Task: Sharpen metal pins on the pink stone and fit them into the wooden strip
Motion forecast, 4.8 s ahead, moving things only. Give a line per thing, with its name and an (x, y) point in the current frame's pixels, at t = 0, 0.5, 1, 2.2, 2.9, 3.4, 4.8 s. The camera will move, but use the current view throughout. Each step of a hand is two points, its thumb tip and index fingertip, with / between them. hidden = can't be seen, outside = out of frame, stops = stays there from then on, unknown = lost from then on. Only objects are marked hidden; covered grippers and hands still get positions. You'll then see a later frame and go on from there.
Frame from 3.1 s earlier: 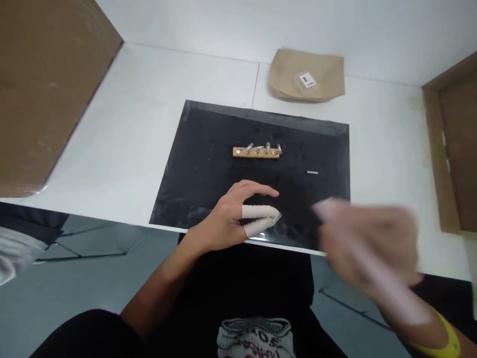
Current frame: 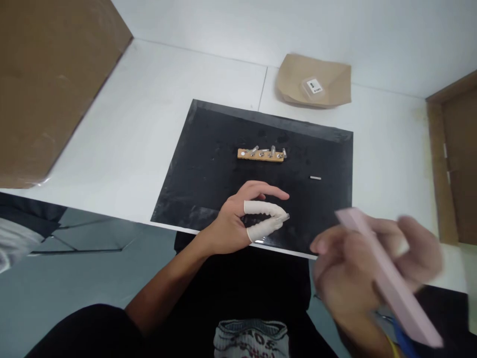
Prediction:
pink sharpening stone: hidden hidden hidden (328, 265) (274, 287) (268, 280) (310, 235)
small metal pin: (285, 218) (285, 216) (281, 210) (243, 152) hidden hidden hidden
left hand: (283, 223)/(288, 223) (280, 219)/(286, 219) (274, 209)/(280, 210) (243, 157)/(243, 147) (255, 155)/(290, 141) (254, 173)/(277, 146) (256, 153)/(255, 155)

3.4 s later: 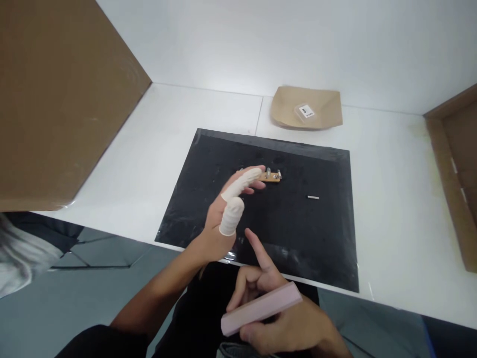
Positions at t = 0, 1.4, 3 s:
pink sharpening stone: (261, 309) (307, 260) (302, 265)
small metal pin: hidden (253, 174) (241, 210)
left hand: (240, 203)/(264, 175) (253, 175)/(253, 176) (236, 211)/(240, 210)
right hand: (239, 344)/(248, 230) (289, 277)/(283, 214) (275, 268)/(276, 251)

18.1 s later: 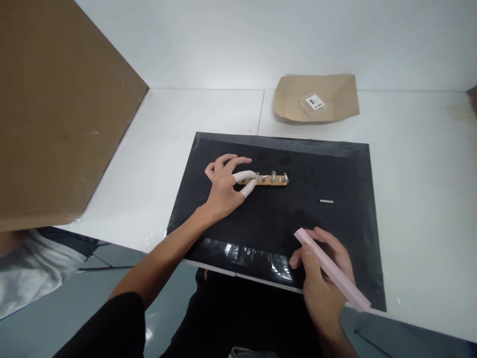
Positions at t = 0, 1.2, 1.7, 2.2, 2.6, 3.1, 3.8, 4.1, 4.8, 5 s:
pink sharpening stone: (332, 270) (326, 267) (325, 268) (325, 269) (322, 266) (320, 266) (319, 266) stops
left hand: (252, 178)/(255, 178) (250, 185)/(255, 173) (251, 184)/(250, 179) (246, 189)/(259, 171) (248, 180)/(255, 175) (246, 175)/(252, 177) (242, 171)/(247, 178) (244, 171)/(248, 179) (251, 172)/(249, 176) (259, 186)/(253, 173)
right hand: (306, 243)/(312, 231) (301, 246)/(315, 229) (300, 246)/(313, 230) (300, 246)/(311, 230) (298, 245)/(309, 229) (297, 246)/(306, 231) (296, 245)/(304, 229) stops

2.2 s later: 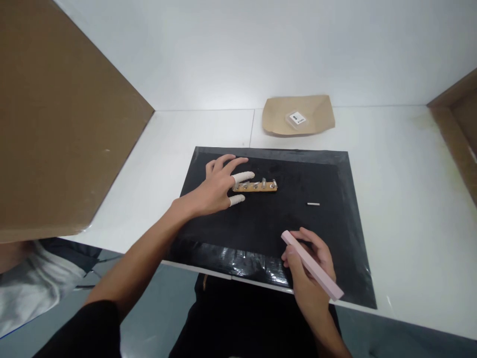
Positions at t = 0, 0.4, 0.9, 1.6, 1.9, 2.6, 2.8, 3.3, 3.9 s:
left hand: (240, 195)/(251, 179) (242, 187)/(248, 182) (240, 183)/(245, 185) (236, 180)/(241, 185) (238, 180)/(242, 186) (244, 180)/(243, 183) (252, 192)/(246, 181) (257, 187)/(253, 187) (256, 189)/(256, 191)
right hand: (289, 246)/(299, 230) (287, 245)/(297, 229) (286, 246)/(294, 231) (285, 245)/(292, 229) stops

